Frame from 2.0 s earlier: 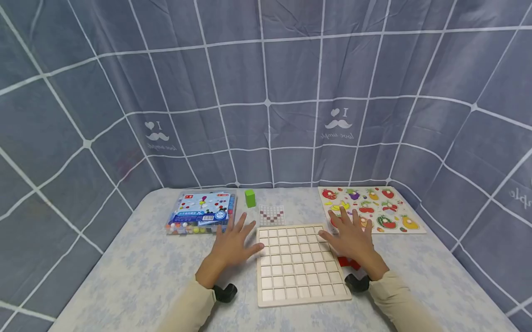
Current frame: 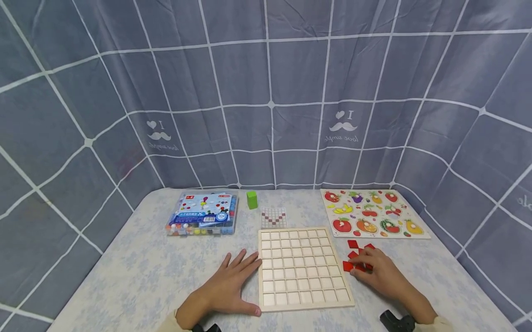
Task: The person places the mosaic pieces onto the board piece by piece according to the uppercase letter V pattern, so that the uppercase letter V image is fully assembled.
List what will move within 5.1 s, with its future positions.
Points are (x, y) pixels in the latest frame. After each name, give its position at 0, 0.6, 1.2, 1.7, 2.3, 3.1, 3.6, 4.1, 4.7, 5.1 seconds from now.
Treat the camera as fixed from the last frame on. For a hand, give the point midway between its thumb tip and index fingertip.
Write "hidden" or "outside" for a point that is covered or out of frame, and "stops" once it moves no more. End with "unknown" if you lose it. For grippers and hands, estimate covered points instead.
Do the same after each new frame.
red square mosaic tile: (347, 266) (348, 262) (317, 246) (277, 244) (267, 253) stops
right hand: (348, 270) (348, 266) (316, 250) (276, 247) (267, 255) (266, 256) (265, 254) (264, 255) (266, 255) (278, 248)

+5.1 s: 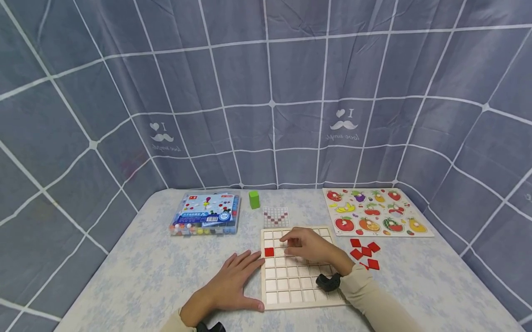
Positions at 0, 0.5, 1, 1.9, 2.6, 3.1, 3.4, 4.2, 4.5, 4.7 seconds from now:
red square mosaic tile: (374, 247) (374, 247) (374, 247) (375, 244) (351, 240) (304, 242) (286, 249) (280, 261) stops
right hand: (280, 248) (346, 248) (374, 250) (375, 247) (349, 243) (304, 245) (287, 251) (280, 265) stops

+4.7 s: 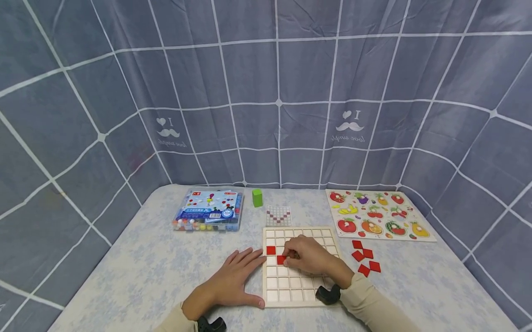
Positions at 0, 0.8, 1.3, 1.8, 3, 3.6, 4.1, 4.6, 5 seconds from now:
red square mosaic tile: (375, 267) (375, 267) (375, 267) (374, 265) (374, 264) (376, 264) (363, 247) (317, 246) (297, 262)
right hand: (282, 263) (320, 244) (368, 262) (369, 268) (372, 271) (374, 269) (360, 251) (315, 250) (295, 265)

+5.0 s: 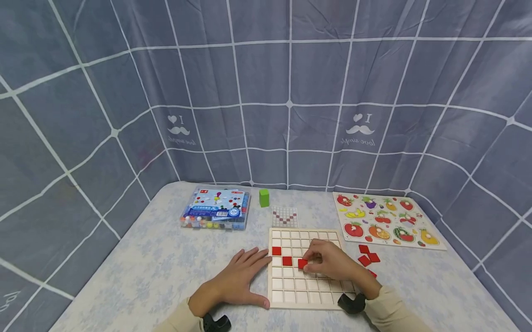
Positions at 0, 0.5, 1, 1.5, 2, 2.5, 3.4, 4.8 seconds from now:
red square mosaic tile: (373, 257) (373, 257) (373, 257) (373, 257) (373, 257) (373, 257) (375, 260) (335, 256)
right hand: (300, 267) (297, 276) (299, 277) (300, 276) (346, 257) (376, 261) (373, 263) (334, 259)

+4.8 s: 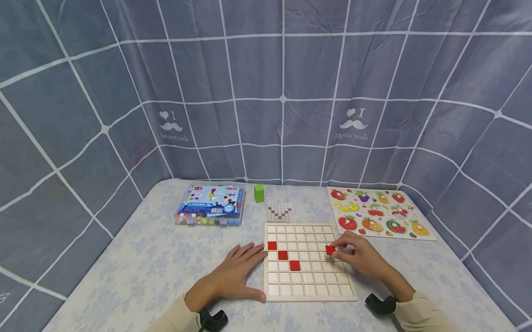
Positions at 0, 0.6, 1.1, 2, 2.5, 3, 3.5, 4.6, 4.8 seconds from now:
red square mosaic tile: (330, 250) (308, 273) stops
right hand: (329, 253) (306, 275) (306, 279) (305, 280) (308, 276) (358, 254) (362, 265) (362, 270) (362, 270)

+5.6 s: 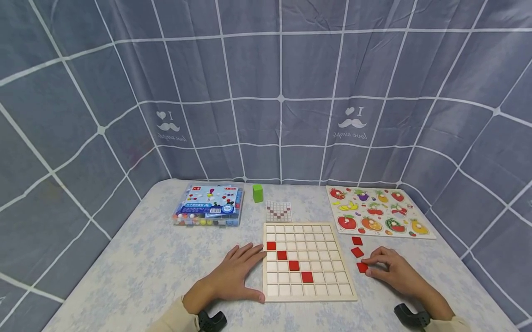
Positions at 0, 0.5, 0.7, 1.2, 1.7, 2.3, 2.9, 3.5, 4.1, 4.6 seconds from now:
red square mosaic tile: (362, 267) (360, 265) (358, 262) (334, 252) (322, 255) (319, 257) (318, 265) stops
right hand: (361, 270) (359, 267) (357, 263) (333, 253) (321, 257) (318, 261) (316, 268) stops

